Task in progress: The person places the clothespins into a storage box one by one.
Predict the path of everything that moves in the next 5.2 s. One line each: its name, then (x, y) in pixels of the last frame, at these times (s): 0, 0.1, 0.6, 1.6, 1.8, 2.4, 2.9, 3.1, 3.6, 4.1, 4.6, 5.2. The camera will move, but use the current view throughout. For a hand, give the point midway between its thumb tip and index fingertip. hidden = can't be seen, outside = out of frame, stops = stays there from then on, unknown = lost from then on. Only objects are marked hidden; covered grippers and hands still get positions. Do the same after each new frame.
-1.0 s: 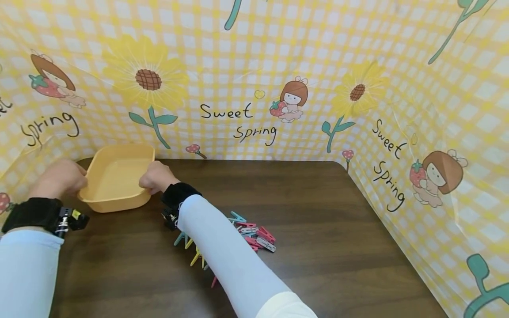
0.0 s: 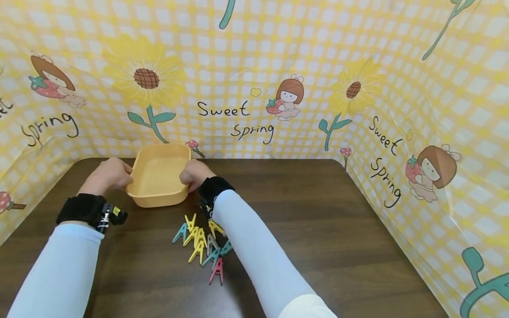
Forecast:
yellow plastic storage box: (160, 174) (167, 174) (201, 173) (226, 172) stops
teal clothespin: (235, 215) (235, 215) (235, 215) (235, 215) (235, 215) (235, 215) (235, 215) (233, 215) (232, 206) (231, 197) (230, 187) (232, 175)
left hand: (126, 174) (131, 174) (169, 173) (197, 173) stops
right hand: (182, 178) (189, 178) (219, 180) (241, 183) (240, 183) (245, 176) (234, 202) (229, 211) (222, 209) (218, 207) (224, 193) (229, 178)

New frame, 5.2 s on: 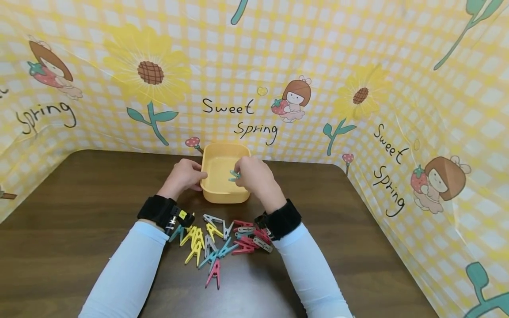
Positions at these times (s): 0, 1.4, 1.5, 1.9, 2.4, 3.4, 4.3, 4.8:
right hand: (231, 178) (229, 164) (228, 165) (235, 162) (238, 208) (236, 220) stops

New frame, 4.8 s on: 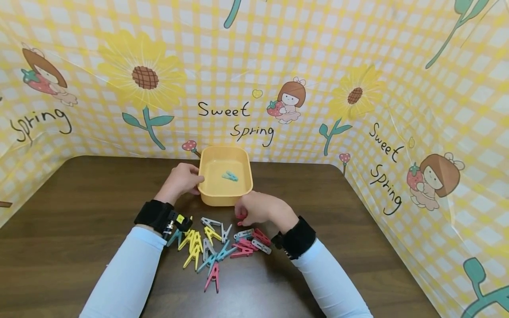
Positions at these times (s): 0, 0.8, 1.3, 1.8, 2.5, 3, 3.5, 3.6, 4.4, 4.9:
red clothespin: (242, 216) (226, 175) stops
right hand: (232, 221) (221, 176) (219, 181) (224, 170) (219, 187) (214, 229) (218, 233) (218, 232) (221, 229) (220, 227)

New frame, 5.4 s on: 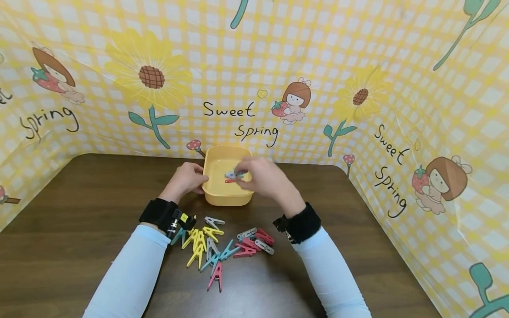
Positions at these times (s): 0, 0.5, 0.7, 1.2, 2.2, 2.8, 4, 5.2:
gray clothespin: (247, 234) (247, 234) (247, 234) (247, 234) (247, 234) (247, 234) (248, 225) (248, 223)
right hand: (227, 181) (231, 177) (232, 180) (232, 178) (231, 163) (235, 199) (241, 229) (239, 227)

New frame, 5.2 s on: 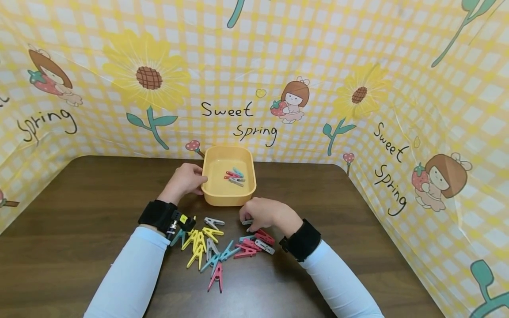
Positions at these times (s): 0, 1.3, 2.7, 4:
gray clothespin: (247, 223) (239, 213) (233, 181) (237, 183)
right hand: (239, 228) (230, 213) (230, 178) (254, 210)

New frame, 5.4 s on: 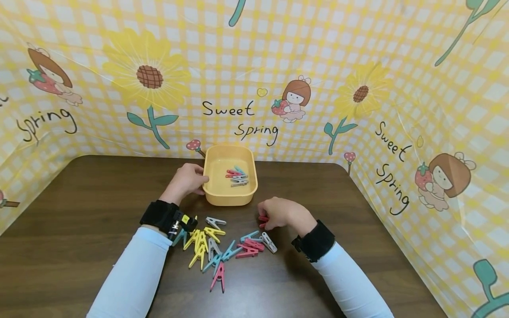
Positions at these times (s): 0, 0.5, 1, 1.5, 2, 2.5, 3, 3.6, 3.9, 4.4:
red clothespin: (263, 221) (262, 219) (263, 212) (263, 185) (237, 177) (235, 185) (237, 187) stops
right hand: (257, 223) (253, 222) (253, 218) (247, 189) (230, 183) (231, 186) (234, 182) (238, 170) (249, 183) (257, 225)

